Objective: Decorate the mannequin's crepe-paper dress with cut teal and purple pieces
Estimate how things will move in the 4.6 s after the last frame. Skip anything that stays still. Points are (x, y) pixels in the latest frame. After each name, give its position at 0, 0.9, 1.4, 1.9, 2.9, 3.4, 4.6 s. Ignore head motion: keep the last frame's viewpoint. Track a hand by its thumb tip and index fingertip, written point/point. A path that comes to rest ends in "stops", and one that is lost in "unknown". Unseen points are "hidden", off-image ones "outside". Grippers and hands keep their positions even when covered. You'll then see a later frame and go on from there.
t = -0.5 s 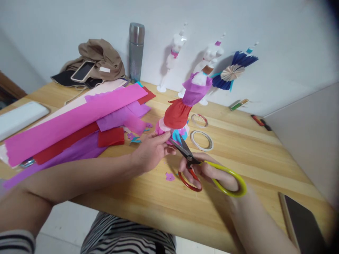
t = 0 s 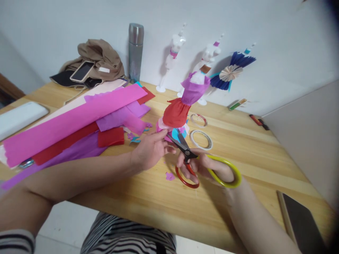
scissors with red and yellow handles: (189, 155) (189, 155) (190, 153) (190, 153) (190, 154) (189, 154) (208, 151)
left hand: (170, 128)/(174, 133) (171, 128)/(175, 135) (170, 128)/(175, 136) (171, 128)/(175, 136) (178, 129)/(179, 144) (177, 127)/(174, 135) (183, 141)/(178, 143)
right hand: (201, 157)/(183, 168) (202, 155)/(182, 170) (203, 153)/(182, 169) (203, 151)/(184, 169) (200, 156)/(185, 170) (198, 156)/(184, 168) (200, 146)/(198, 131)

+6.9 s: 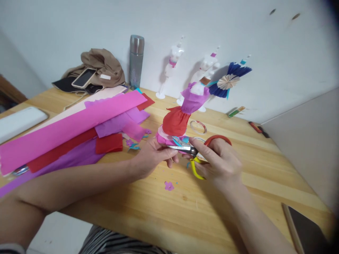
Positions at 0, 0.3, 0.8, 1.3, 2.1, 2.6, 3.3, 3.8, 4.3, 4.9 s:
scissors with red and yellow handles: (193, 151) (193, 152) (193, 152) (193, 152) (196, 155) (197, 157) (199, 161) (194, 160) stops
left hand: (183, 151)/(182, 151) (184, 152)/(182, 152) (185, 152)/(182, 153) (183, 151)/(182, 152) (181, 151)/(179, 151) (181, 153)/(178, 153) (185, 154)/(177, 151) (179, 155)/(174, 158) (167, 141)/(167, 152) (164, 141)/(166, 148)
right hand: (191, 147)/(186, 140) (192, 147)/(187, 139) (194, 147)/(189, 141) (195, 146)/(189, 141) (196, 149)/(191, 144) (198, 151)/(193, 147) (203, 156)/(198, 145) (203, 156)/(192, 146) (199, 154)/(192, 146) (199, 153)/(191, 146)

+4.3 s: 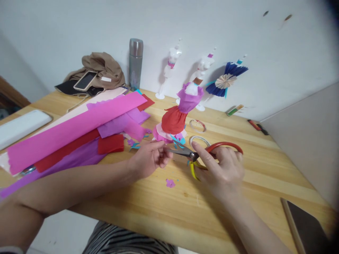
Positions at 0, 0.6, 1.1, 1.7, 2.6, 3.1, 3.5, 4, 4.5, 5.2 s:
scissors with red and yellow handles: (193, 156) (192, 155) (192, 155) (197, 155) (203, 167) (201, 165) (198, 165) (188, 168) (187, 172) (195, 177)
left hand: (168, 139)/(168, 150) (164, 139)/(166, 147) (160, 140)/(163, 144) (168, 147)/(163, 148) (171, 146)/(168, 155) (172, 145)/(166, 143) (177, 142)/(168, 147) (178, 147)/(169, 153) (177, 137)/(170, 143) (176, 138)/(172, 143)
right hand: (198, 151)/(192, 144) (198, 150)/(190, 144) (196, 150)/(190, 144) (194, 155)/(191, 144) (214, 174)/(184, 173) (213, 170)/(184, 171) (208, 171)/(181, 172) (196, 171)/(175, 178) (196, 180)/(173, 181) (206, 176)/(188, 196)

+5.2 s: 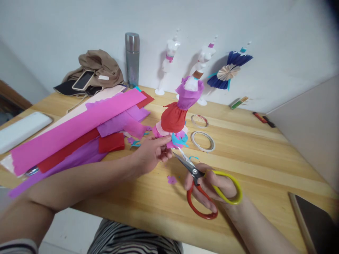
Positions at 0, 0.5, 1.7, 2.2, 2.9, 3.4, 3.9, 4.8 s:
scissors with red and yellow handles: (196, 174) (196, 167) (206, 157) (198, 132) (200, 131) (211, 134) (192, 172) (192, 165)
left hand: (176, 135)/(171, 140) (177, 135)/(171, 141) (184, 144)/(170, 147) (182, 139)/(172, 142) (184, 142)/(173, 145) (181, 145)/(173, 147) (176, 132)/(172, 138) (177, 133)/(172, 142)
right hand: (207, 172)/(189, 193) (191, 176)/(180, 170) (191, 160)/(188, 154) (180, 136)/(186, 142) (182, 135)/(188, 137) (190, 138)/(193, 139) (195, 183)/(182, 181) (200, 170)/(181, 178)

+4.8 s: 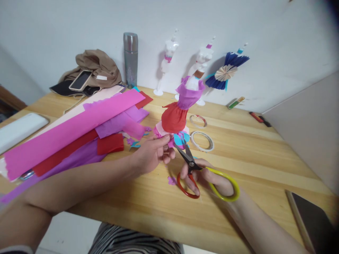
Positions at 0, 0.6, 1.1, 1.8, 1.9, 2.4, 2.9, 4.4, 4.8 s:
right hand: (201, 170)/(181, 179) (201, 166)/(182, 179) (203, 163)/(184, 178) (199, 165)/(180, 175) (198, 164)/(180, 174) (196, 165)/(178, 170) (194, 167)/(178, 172) (195, 169)/(179, 174) (196, 169)/(178, 175)

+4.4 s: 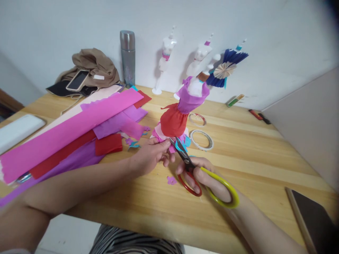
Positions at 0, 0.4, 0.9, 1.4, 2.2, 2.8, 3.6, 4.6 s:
scissors with red and yellow handles: (189, 164) (189, 165) (191, 167) (192, 169) (193, 171) (193, 171) (194, 171) (198, 172)
right hand: (194, 169)/(178, 174) (194, 169)/(177, 175) (195, 169)/(177, 177) (197, 172)/(179, 180) (197, 177)/(183, 185) (201, 176)/(180, 184) (203, 172)/(182, 186) (210, 169)/(187, 189)

